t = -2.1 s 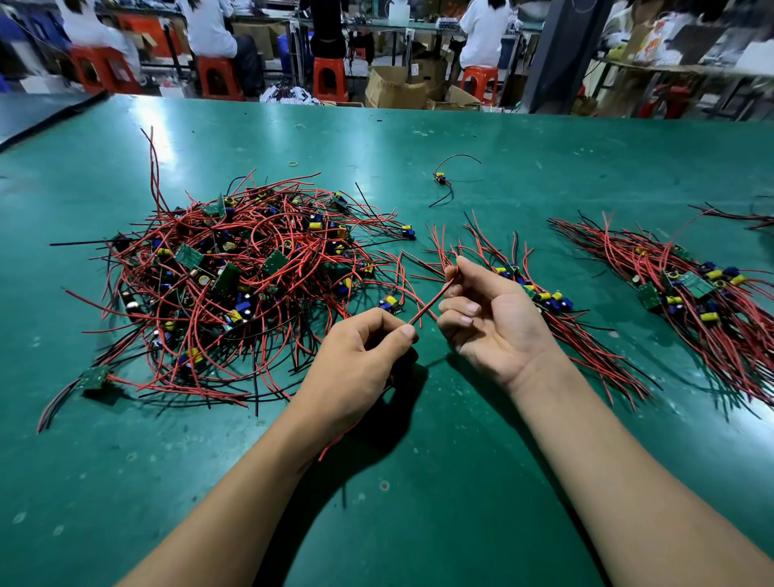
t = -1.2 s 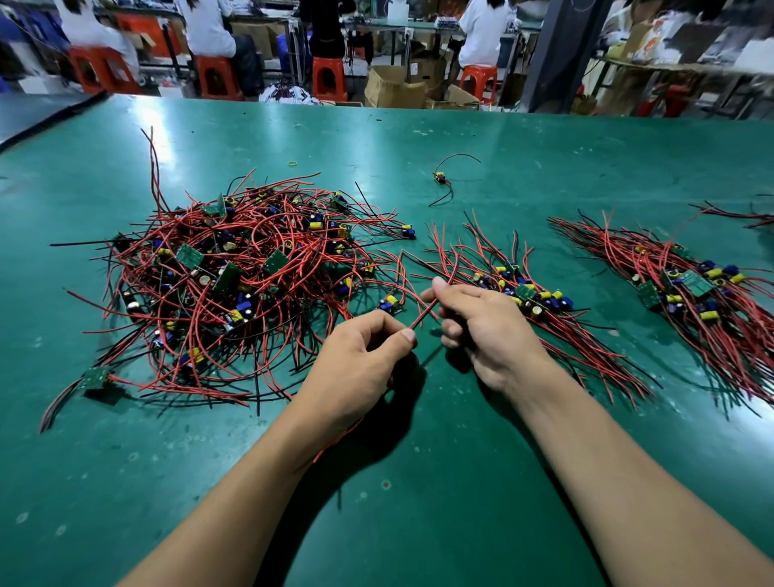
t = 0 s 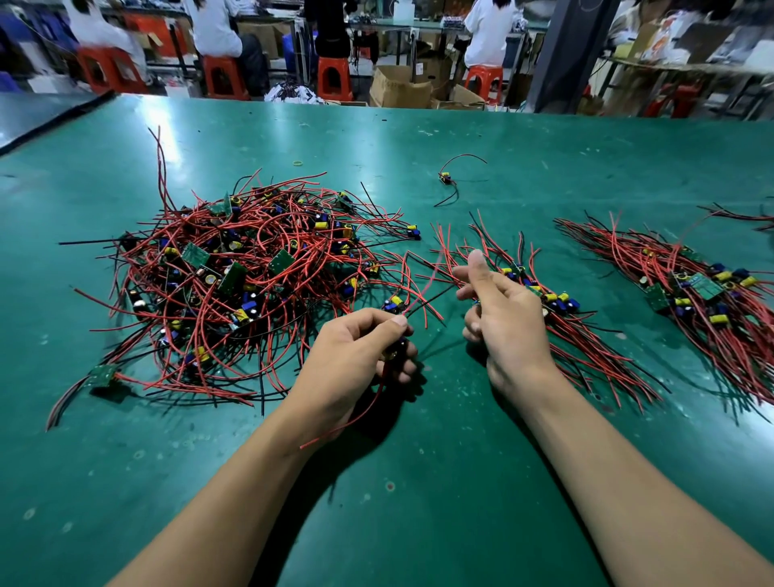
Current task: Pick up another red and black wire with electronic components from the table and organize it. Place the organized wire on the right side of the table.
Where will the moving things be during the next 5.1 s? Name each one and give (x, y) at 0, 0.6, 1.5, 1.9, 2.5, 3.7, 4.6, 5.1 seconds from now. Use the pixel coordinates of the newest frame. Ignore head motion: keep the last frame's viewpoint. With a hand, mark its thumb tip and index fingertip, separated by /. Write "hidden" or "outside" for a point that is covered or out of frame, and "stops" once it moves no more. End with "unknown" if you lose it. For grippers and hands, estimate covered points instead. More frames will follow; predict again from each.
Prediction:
small circuit board with red and black wires: (394, 349) (370, 310) (424, 342) (416, 335) (408, 347) (411, 352) (499, 321) (517, 318)
small circuit board with red and black wires: (394, 304) (394, 304) (394, 304) (394, 304) (394, 304) (394, 304) (394, 304) (412, 322)
left hand: (400, 318)/(407, 333) (375, 275)/(373, 291) (431, 324)/(423, 328) (416, 313)/(430, 320) (413, 331)/(428, 336) (411, 334)/(420, 342) (384, 300)/(399, 308) (401, 318)/(418, 329)
right hand: (474, 253)/(449, 279) (384, 328)/(386, 322) (403, 302)/(396, 315) (404, 309)/(386, 309) (407, 305)/(398, 313) (459, 259)/(445, 282) (471, 283)/(473, 261) (417, 326)/(409, 297)

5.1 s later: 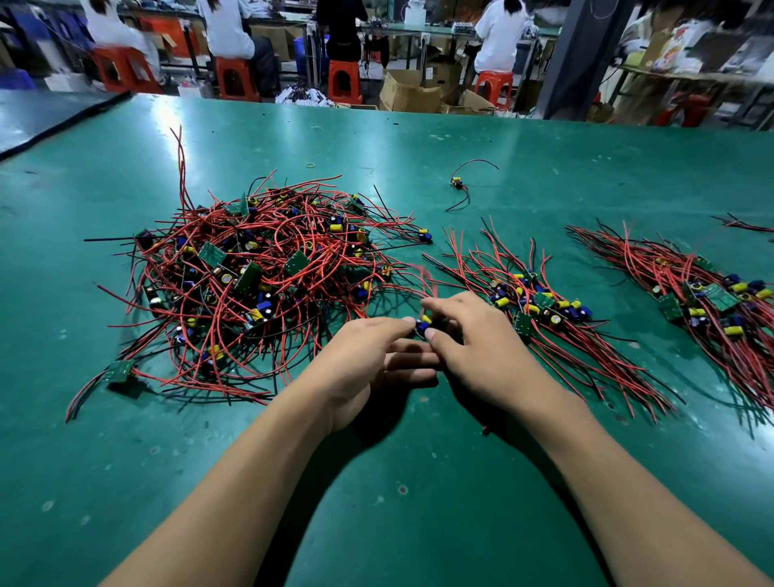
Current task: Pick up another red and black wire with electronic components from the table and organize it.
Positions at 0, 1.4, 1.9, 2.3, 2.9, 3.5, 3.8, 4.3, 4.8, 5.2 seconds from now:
small circuit board with red and black wires: (424, 326) (436, 288) (435, 302) (439, 321) (424, 314) (425, 329) (425, 350) (423, 357) (418, 364) (419, 369)
left hand: (414, 321)/(430, 333) (422, 304)/(432, 318) (436, 323)/(432, 329) (419, 299)/(439, 323) (427, 322)/(426, 316) (431, 344)/(426, 331) (432, 334)/(431, 339) (428, 336)/(447, 340) (430, 345)/(439, 357) (436, 351)/(442, 364)
right hand: (428, 330)/(421, 300) (454, 284)/(430, 289) (445, 293)/(431, 290) (449, 313)/(425, 305) (423, 334)/(410, 302) (430, 303)/(420, 321) (429, 308)/(416, 325) (425, 315)/(408, 322) (434, 299)/(431, 308) (472, 273)/(462, 283)

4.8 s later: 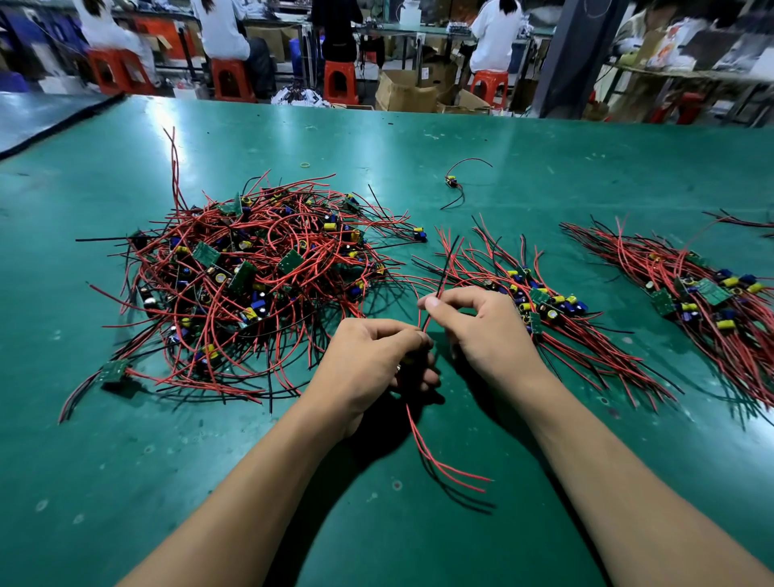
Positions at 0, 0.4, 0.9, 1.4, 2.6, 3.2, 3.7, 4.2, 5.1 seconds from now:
small circuit board with red and black wires: (412, 362) (413, 366) (411, 372) (405, 366) (401, 310) (452, 302) (436, 359) (426, 368) (423, 373)
left hand: (424, 343)/(433, 355) (430, 348)/(436, 362) (431, 353)/(438, 363) (420, 342)/(435, 354) (393, 281)/(392, 285) (416, 319)/(432, 313) (435, 346)/(427, 329) (435, 351)/(447, 342) (432, 348)/(438, 353)
right hand: (428, 297)/(425, 306) (465, 271)/(455, 281) (490, 262)/(489, 277) (412, 313)/(408, 327) (394, 329)/(397, 325) (455, 267)/(462, 302) (421, 305)/(427, 325) (412, 328)/(419, 321) (427, 289)/(439, 313)

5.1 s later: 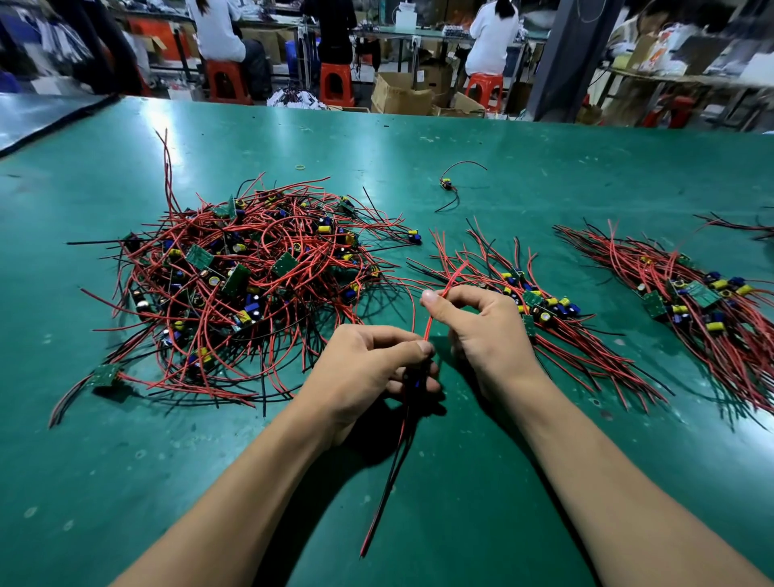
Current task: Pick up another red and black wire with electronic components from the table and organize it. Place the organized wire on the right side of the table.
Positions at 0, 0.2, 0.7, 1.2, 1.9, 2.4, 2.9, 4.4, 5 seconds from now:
small circuit board with red and black wires: (417, 375) (415, 375) (419, 382) (411, 367) (414, 381) (409, 383) (412, 348) (484, 313) hidden
small circuit board with red and black wires: hidden hidden hidden hidden hidden hidden hidden (394, 327) (459, 300)
left hand: (426, 350)/(432, 355) (424, 349)/(432, 354) (434, 359)/(437, 365) (420, 343)/(431, 348) (428, 356)/(431, 366) (423, 357)/(428, 364) (366, 286)/(414, 322) (400, 330)/(398, 333) (381, 318)/(352, 286)
right hand: (421, 291)/(433, 315) (428, 287)/(450, 312) (447, 277)/(479, 296) (409, 309)/(410, 328) (449, 294)/(436, 295) (461, 281)/(452, 283) (454, 270)/(447, 291) (400, 336)/(388, 305) (476, 253)/(455, 255)

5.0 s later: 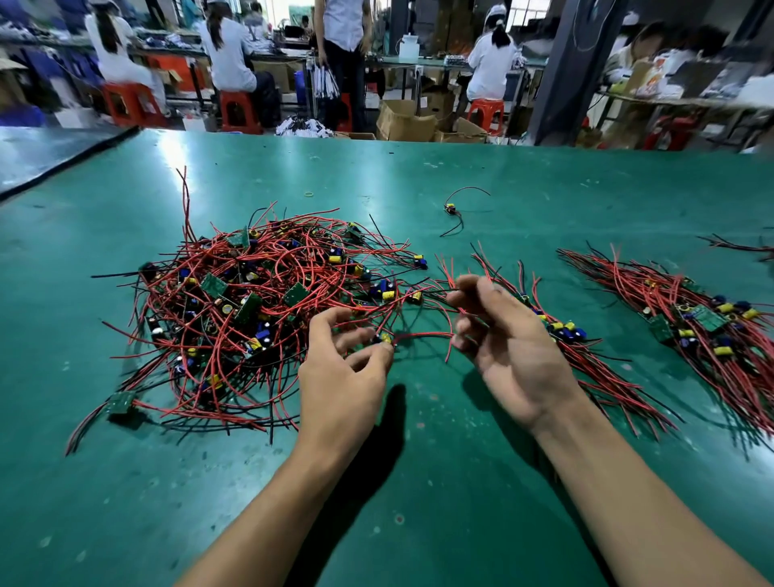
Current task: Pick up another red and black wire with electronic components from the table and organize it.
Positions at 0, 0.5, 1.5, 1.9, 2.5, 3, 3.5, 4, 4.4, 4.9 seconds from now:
small circuit board with red and black wires: (466, 329) (481, 334) (427, 325) (475, 305) (415, 348) (413, 346) (428, 361) (428, 365) (430, 370) (414, 377)
left hand: (389, 346)/(360, 314) (403, 346)/(388, 321) (393, 350)/(398, 320) (379, 327)/(372, 317) (411, 335)/(422, 346) (409, 338)/(416, 351) (430, 363)/(430, 358) (424, 360)/(431, 362) (425, 355)/(432, 359) (417, 354)/(434, 358)
right hand: (481, 282)/(460, 286) (488, 275)/(483, 308) (430, 333)/(429, 326) (478, 292)/(480, 315) (424, 339)/(417, 344) (416, 359)/(405, 337) (428, 321)/(437, 348) (433, 317)/(418, 339) (423, 324)/(415, 343) (411, 344)/(401, 341)

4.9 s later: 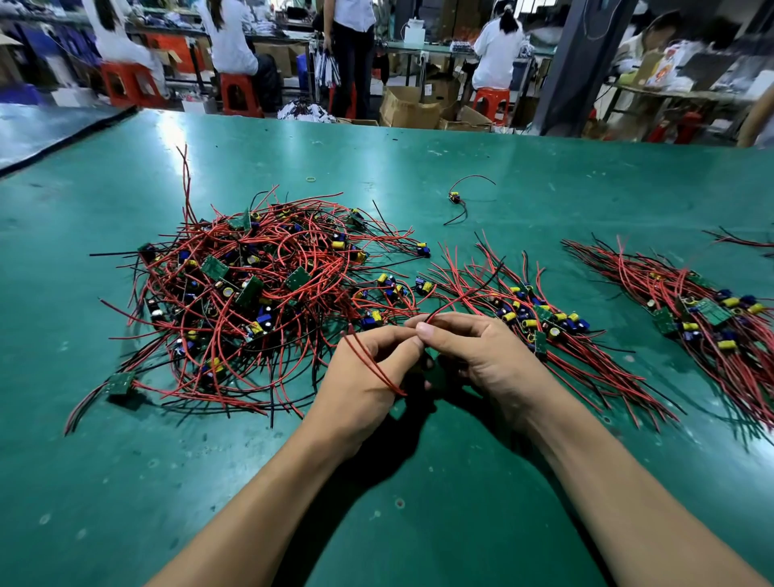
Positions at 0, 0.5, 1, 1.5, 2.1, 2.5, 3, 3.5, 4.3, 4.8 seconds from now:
small circuit board with red and black wires: (417, 363) (418, 377) (422, 381) (418, 380) (423, 397) (416, 394) (406, 374) (408, 393) (407, 377) (401, 336)
left hand: (421, 340)/(438, 344) (431, 357)/(438, 373) (434, 361)/(436, 376) (429, 361)/(434, 376) (440, 377)/(446, 389) (437, 368)/(439, 386) (424, 348)/(432, 369) (438, 364)/(439, 387) (419, 342)/(427, 358) (400, 312)/(409, 308)
right hand: (415, 330)/(404, 327) (437, 303)/(428, 321) (449, 289)/(436, 307) (471, 272)/(455, 290) (453, 293)/(456, 291) (468, 279)/(459, 293) (422, 332)/(418, 342) (478, 281)/(480, 297) (504, 262)/(478, 291) (394, 383)/(414, 343)

